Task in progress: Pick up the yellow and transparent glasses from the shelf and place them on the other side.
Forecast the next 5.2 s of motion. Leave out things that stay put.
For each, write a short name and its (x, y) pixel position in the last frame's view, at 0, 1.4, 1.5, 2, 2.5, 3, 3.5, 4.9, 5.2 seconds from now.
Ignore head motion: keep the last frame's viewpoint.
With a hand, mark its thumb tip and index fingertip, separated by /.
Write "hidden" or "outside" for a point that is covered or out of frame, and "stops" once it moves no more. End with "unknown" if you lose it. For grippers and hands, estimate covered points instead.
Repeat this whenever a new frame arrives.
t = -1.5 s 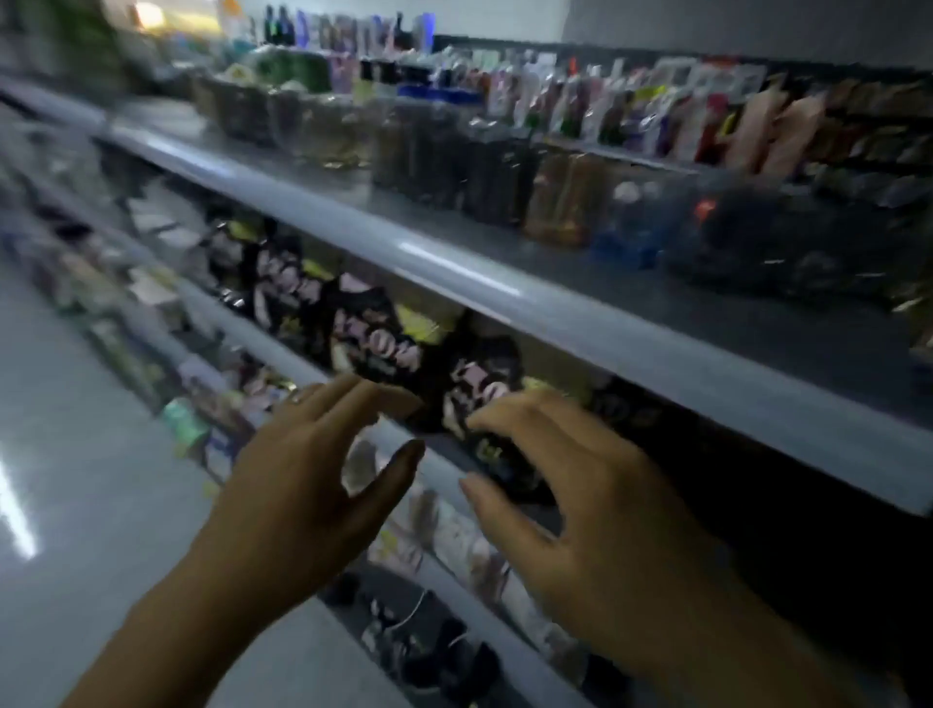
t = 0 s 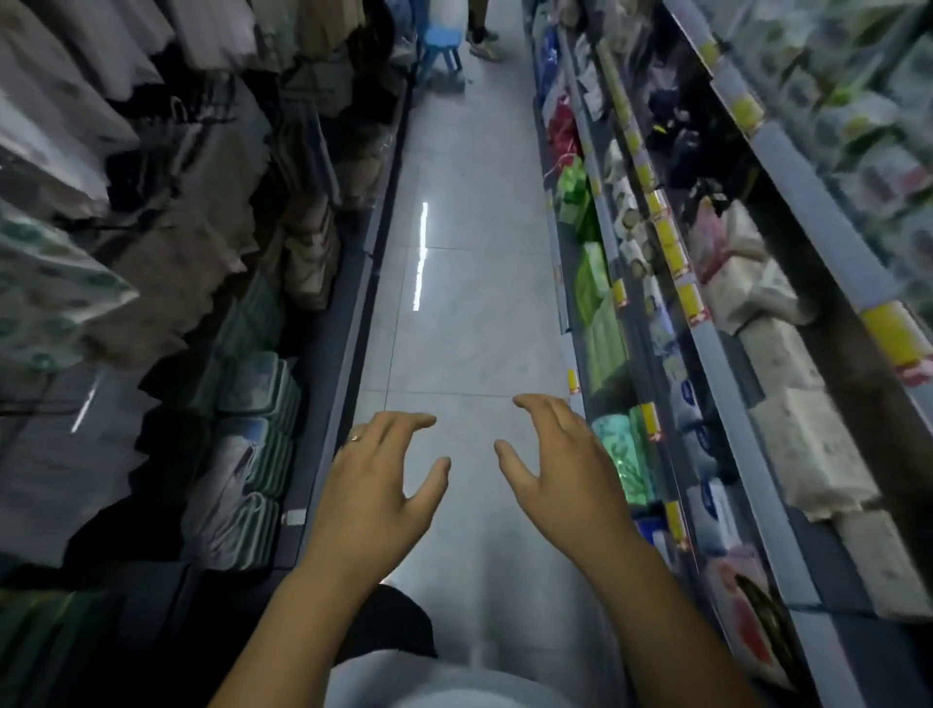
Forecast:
left hand: (443, 462)/(432, 420) outside outside outside outside outside outside unknown
right hand: (503, 443)/(516, 401) (697, 6)/outside outside outside outside outside outside unknown

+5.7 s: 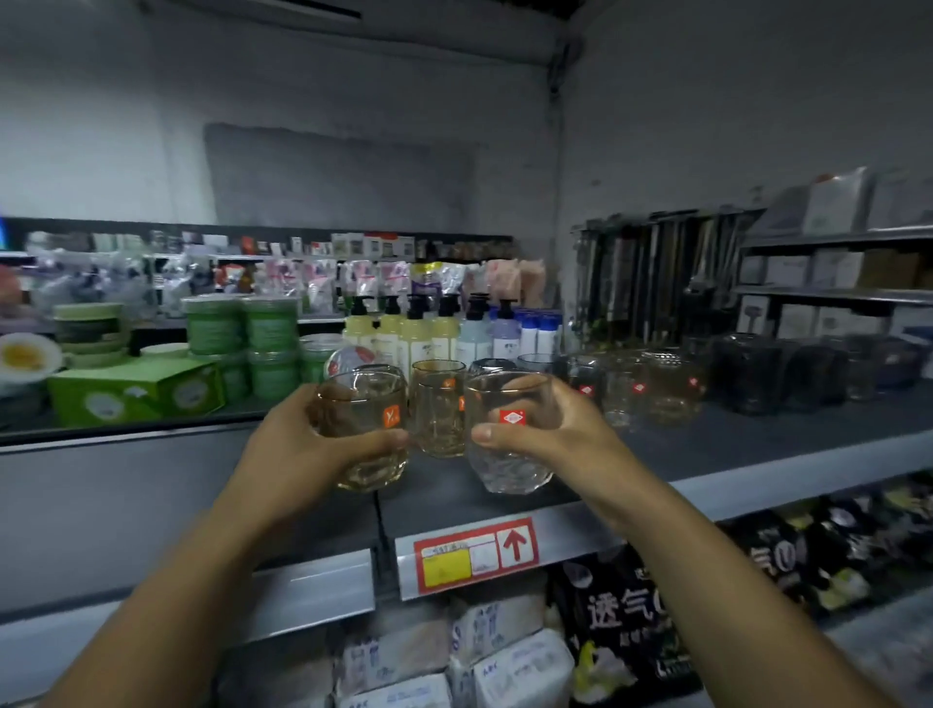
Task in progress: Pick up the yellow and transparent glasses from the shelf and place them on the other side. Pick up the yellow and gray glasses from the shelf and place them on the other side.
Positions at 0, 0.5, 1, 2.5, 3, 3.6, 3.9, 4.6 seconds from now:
clear faceted glass with red sticker: (512, 434) (514, 446) (514, 450) (685, 409) (723, 427) hidden hidden hidden
left hand: (406, 441)/(362, 402) (401, 434)/(375, 412) (409, 432)/(363, 404) (677, 421)/(639, 400) outside unknown
right hand: (475, 434)/(498, 393) (492, 458)/(496, 411) (497, 462)/(497, 414) (695, 429)/(698, 391) outside/(681, 698) unknown

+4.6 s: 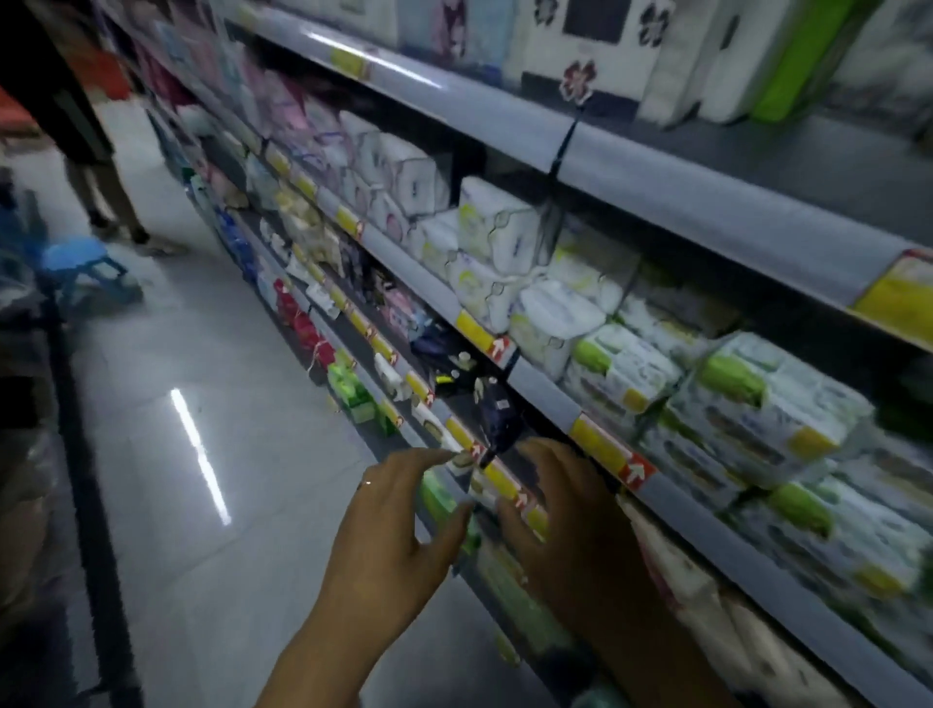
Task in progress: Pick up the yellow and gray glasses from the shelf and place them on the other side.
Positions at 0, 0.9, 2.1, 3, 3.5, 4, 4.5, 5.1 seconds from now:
yellow textured glass mug: hidden outside outside (906, 61) outside hidden hidden hidden
left hand: (472, 510)/(459, 457) outside outside (911, 2)/(852, 31) outside unknown
right hand: (501, 499)/(519, 447) outside outside outside unknown

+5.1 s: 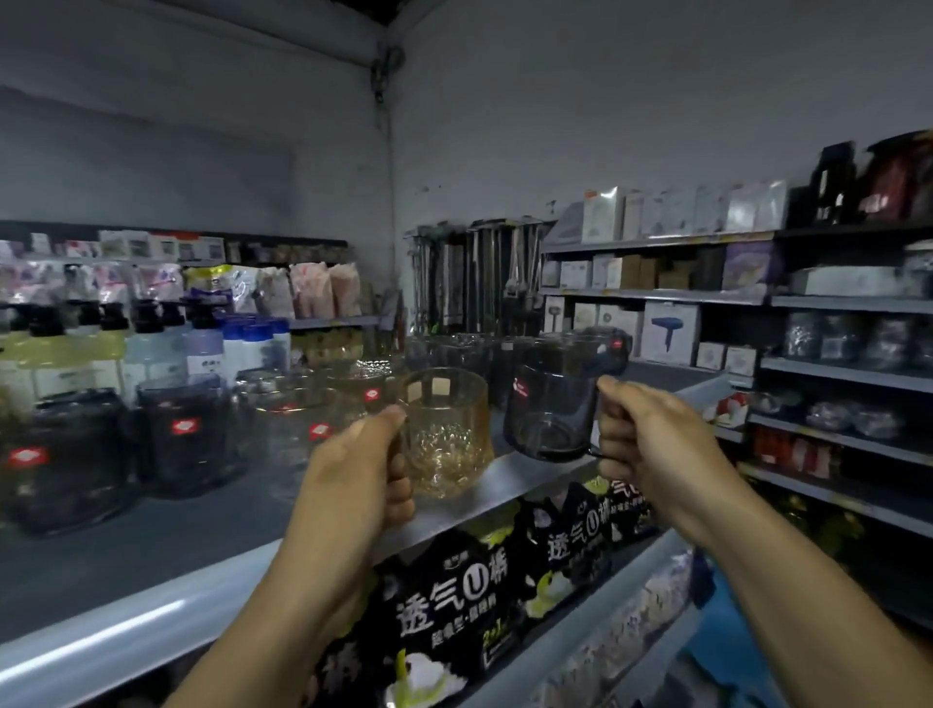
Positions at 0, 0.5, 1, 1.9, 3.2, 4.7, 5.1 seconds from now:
yellow textured glass mug: (445, 432) (479, 393) (466, 391) (497, 388) (464, 407) (429, 402) (422, 396)
dark gray glass mug: (553, 399) (582, 371) (579, 380) stops
amber ribbed glass mug: (360, 394) (360, 394) (360, 394) (360, 394) (355, 416) (321, 432) (315, 433)
left hand: (400, 409)/(378, 455) (453, 377)/(459, 403) (447, 375)/(441, 393) (467, 375)/(478, 393) (436, 357)/(429, 372) (369, 396)/(377, 386) (376, 392)/(376, 383)
right hand: (599, 381)/(622, 414) (611, 351)/(638, 367) (602, 350)/(622, 362) (591, 366)/(589, 355) (465, 401)/(471, 385) (425, 390)/(425, 376) (424, 386)/(422, 373)

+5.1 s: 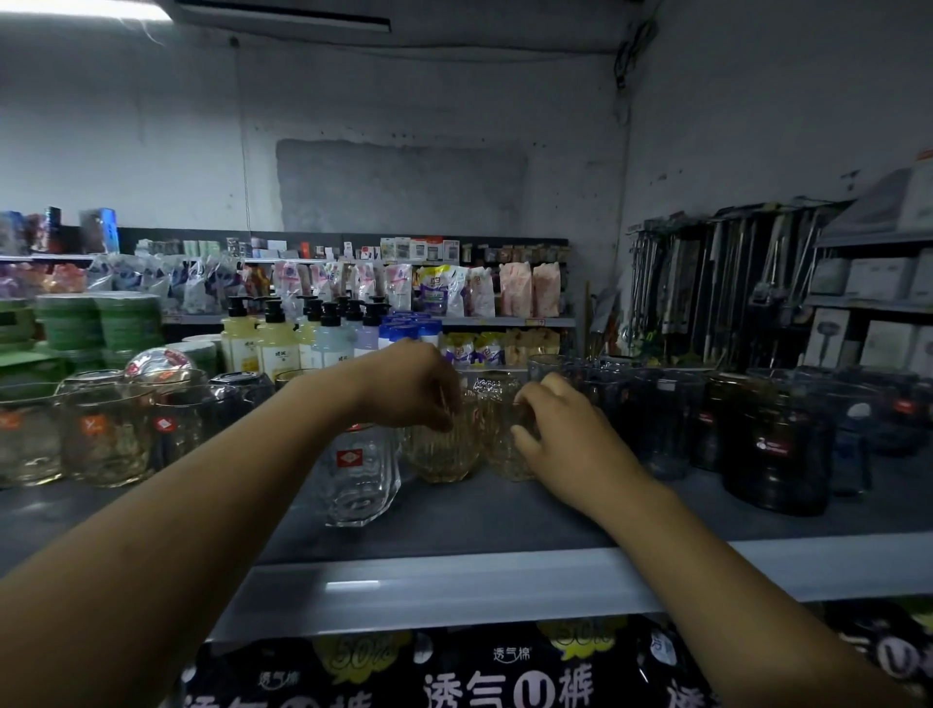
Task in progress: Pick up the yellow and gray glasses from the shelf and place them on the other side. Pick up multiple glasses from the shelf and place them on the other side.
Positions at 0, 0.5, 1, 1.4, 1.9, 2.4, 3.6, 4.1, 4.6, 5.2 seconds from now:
amber ribbed glass mug: (443, 438) (443, 437) (449, 439) (445, 441) (383, 422) (383, 422) hidden hidden hidden hidden
smooth smoky glass mug: hidden hidden hidden hidden hidden outside outside outside outside (906, 408)
left hand: (453, 420)/(460, 408) (458, 414)/(459, 406) (451, 411)/(460, 403) (477, 397)/(476, 381) (805, 458)/(761, 418) outside outside/(930, 343) outside/(928, 323) (887, 352)/(838, 337) (875, 378)/(819, 368)
right hand: (511, 423)/(517, 406) (514, 425)/(516, 395) (502, 429)/(507, 399) (499, 428)/(504, 390) (809, 472)/(795, 428) outside outside outside/(920, 337) outside/(901, 337) (874, 398)/(880, 383)

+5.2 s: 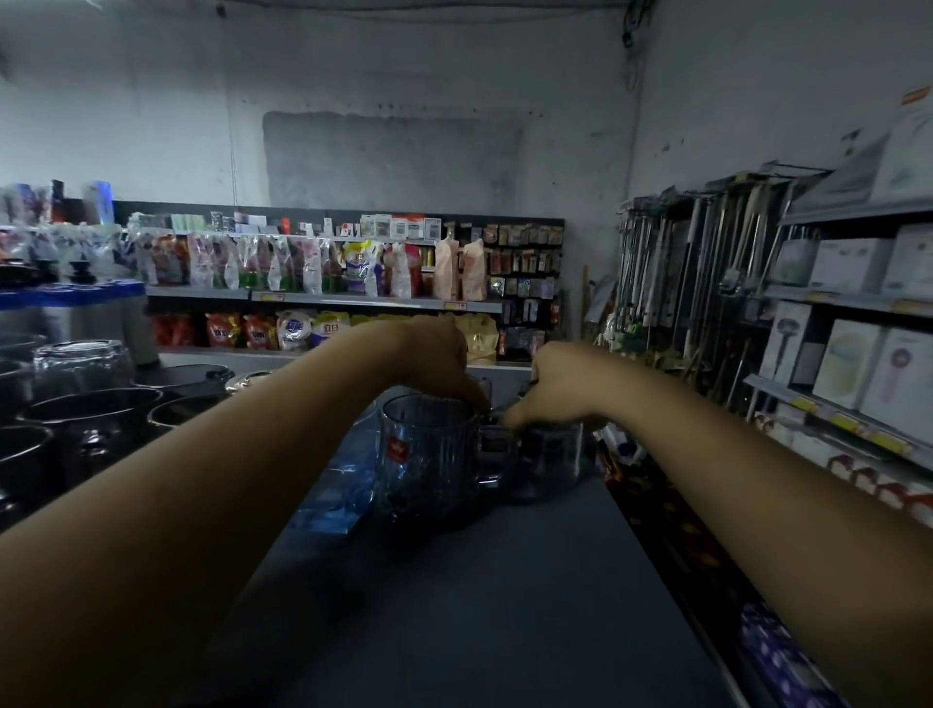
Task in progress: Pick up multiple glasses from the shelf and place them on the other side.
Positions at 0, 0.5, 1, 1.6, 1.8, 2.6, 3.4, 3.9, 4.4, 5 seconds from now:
smooth smoky glass mug: (545, 445) (546, 429) (540, 435) (540, 435) (540, 435) (540, 435) (535, 435) (523, 436) hidden hidden
clear ribbed glass mug: hidden hidden (471, 296) (466, 329) (464, 372) (439, 402) (412, 425) stops
blue-gray ribbed glass mug: (430, 457) (430, 457) (430, 457) (430, 457) (430, 457) (430, 457) (426, 467) (434, 475) (465, 390) (473, 467)
left hand: (495, 396)/(462, 375) (497, 396)/(469, 380) (470, 248)/(449, 264) (384, 362)/(385, 370) (382, 374)/(374, 389) (388, 372)/(377, 388) (453, 418)/(464, 393) (466, 483)/(477, 398) (446, 349)/(441, 355) (358, 478)/(382, 403)
right hand: (494, 427)/(532, 403) (514, 438)/(538, 382) (507, 289)/(521, 275) (448, 320)/(476, 288) (435, 366)/(462, 333) (423, 395)/(436, 372) (512, 433)/(559, 370) (542, 440)/(550, 374) (465, 379)/(460, 356) (399, 473)/(461, 396)

